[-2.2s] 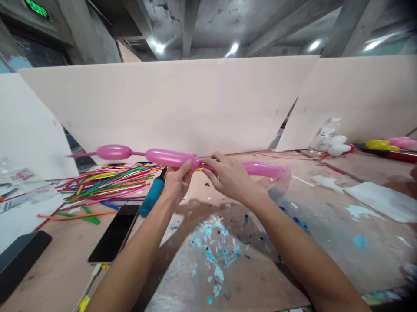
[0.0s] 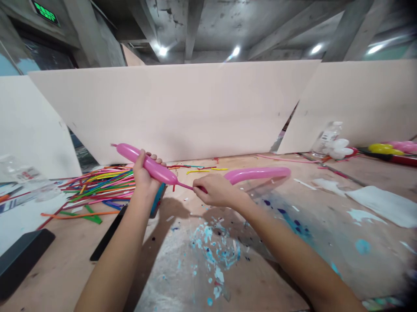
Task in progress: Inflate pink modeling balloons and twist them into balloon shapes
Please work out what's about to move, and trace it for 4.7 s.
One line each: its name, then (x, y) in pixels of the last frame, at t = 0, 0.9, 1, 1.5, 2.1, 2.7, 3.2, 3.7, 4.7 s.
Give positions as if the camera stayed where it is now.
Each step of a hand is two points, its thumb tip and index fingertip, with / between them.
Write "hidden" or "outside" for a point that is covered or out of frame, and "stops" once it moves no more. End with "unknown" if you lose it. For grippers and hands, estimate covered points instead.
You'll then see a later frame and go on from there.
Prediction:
long pink modeling balloon: (190, 188) (219, 209) (246, 201) (237, 178) (239, 179) (238, 179) (226, 186) (229, 186) (233, 183)
left hand: (149, 149)/(151, 155) (179, 156)/(175, 160) (176, 154)/(175, 161) (174, 156)/(171, 157) (180, 157)/(173, 158) (167, 151)/(170, 154) (171, 153)/(177, 171) (150, 148)/(156, 153) (181, 159)/(183, 175)
right hand: (197, 190)/(200, 195) (185, 186)/(192, 195) (188, 181)/(191, 187) (193, 176)/(199, 174) (192, 179)/(197, 166) (191, 181)/(196, 168) (189, 189)/(189, 192) (187, 194)/(190, 201) (188, 188)/(191, 192)

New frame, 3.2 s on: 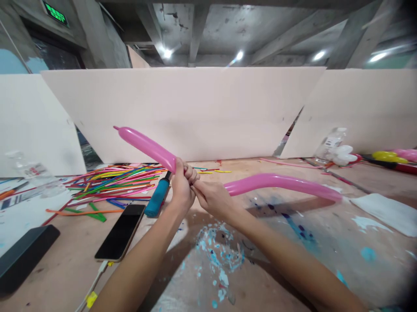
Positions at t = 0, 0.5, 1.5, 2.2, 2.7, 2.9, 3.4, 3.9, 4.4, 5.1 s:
long pink modeling balloon: (232, 188) (234, 188) (238, 185) (245, 182) (245, 179) (246, 178) (244, 182) (254, 172) (263, 172) (234, 140)
left hand: (178, 154)/(184, 172) (158, 148)/(162, 153) (187, 160)/(188, 176) (198, 175)/(192, 182) (189, 163)/(182, 159) (162, 152)/(160, 150) (141, 160)/(147, 156) (153, 158)/(154, 152) (193, 181)/(193, 173) (171, 160)/(172, 160)
right hand: (194, 189)/(194, 193) (192, 195)/(195, 202) (193, 189)/(195, 193) (196, 196)/(196, 200) (196, 188)/(199, 193) (198, 188)/(201, 194) (194, 192)/(198, 198) (207, 175)/(207, 178) (212, 182)/(209, 173) (247, 157)/(255, 144)

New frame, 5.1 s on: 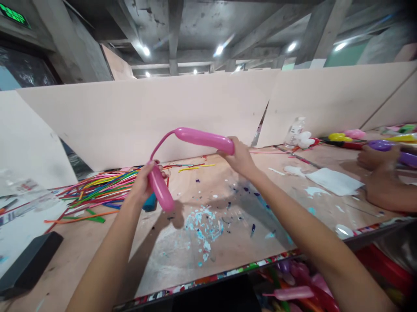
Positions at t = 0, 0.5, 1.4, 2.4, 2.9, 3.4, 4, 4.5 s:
long pink modeling balloon: (205, 140) (201, 178) (142, 187) (119, 209) (107, 210) (115, 223) (112, 213) (116, 221)
left hand: (156, 161)/(158, 161) (185, 195)/(178, 183) (165, 187)/(168, 197) (199, 207)/(195, 197) (204, 210)/(204, 207) (199, 205)/(193, 196) (197, 204)/(195, 204) (193, 203)/(186, 196)
right hand: (217, 152)/(223, 140) (207, 185)/(202, 175) unknown

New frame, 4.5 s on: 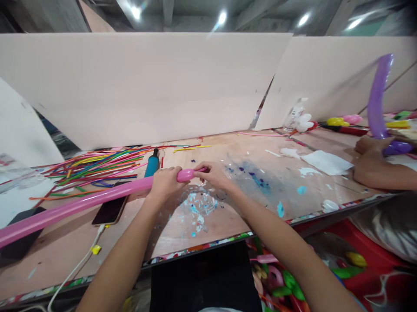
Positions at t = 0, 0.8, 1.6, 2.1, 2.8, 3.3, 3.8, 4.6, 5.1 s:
long pink modeling balloon: (104, 196) (110, 201) (113, 206) (111, 197) (103, 213) (98, 212) (95, 206) (112, 190) (117, 184)
left hand: (188, 181)/(180, 174) (192, 180)/(186, 179) (194, 181)/(188, 168) (184, 180)/(184, 171) (187, 184)/(184, 180) (185, 184)/(187, 182) (187, 185)/(186, 183) (178, 182)/(174, 178) (193, 190)/(188, 181)
right hand: (194, 173)/(195, 172) (194, 175)/(197, 184) (195, 170)/(199, 174) (202, 160)/(200, 164) (192, 180)/(194, 185) (187, 186)/(192, 193) (188, 188)/(189, 191) (223, 147)/(220, 151) (229, 151)/(226, 157)

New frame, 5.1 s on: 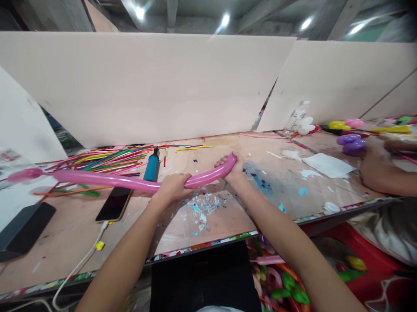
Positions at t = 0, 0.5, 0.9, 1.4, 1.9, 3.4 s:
long pink modeling balloon: (121, 181) (115, 197) (114, 196) (115, 192) (113, 193) (116, 188)
left hand: (196, 189)/(190, 180) (189, 179)/(187, 170) (193, 177)/(189, 176) (193, 178)/(190, 172) (191, 175)/(185, 166) (186, 175)/(187, 165)
right hand: (232, 152)/(229, 157) (207, 158)/(208, 165) (208, 162)/(218, 164) (212, 173)/(209, 159) (210, 161)/(211, 153) (215, 153)/(214, 154)

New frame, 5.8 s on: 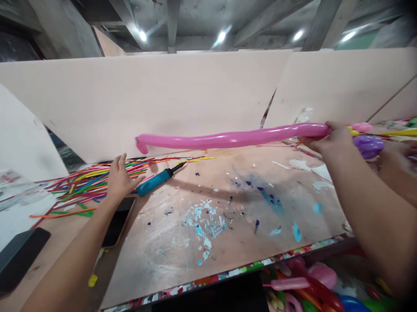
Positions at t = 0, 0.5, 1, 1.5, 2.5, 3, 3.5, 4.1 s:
long pink modeling balloon: (228, 140) (195, 169) (214, 163) (214, 164) (208, 199) (192, 194) (202, 193) (207, 198)
left hand: (145, 174)/(126, 154) (111, 159)/(128, 156) (141, 191)/(139, 191) (184, 179)/(181, 182) (193, 198)/(190, 194) (176, 190)/(172, 182) (191, 201)/(187, 190) (201, 207)/(201, 204)
right hand: (323, 128)/(335, 126) (326, 140)/(339, 135) (277, 129)/(268, 135) (183, 208)/(187, 219) (184, 210)/(189, 216) (217, 203)/(217, 204) (207, 183)/(207, 186) (205, 184)/(208, 185)

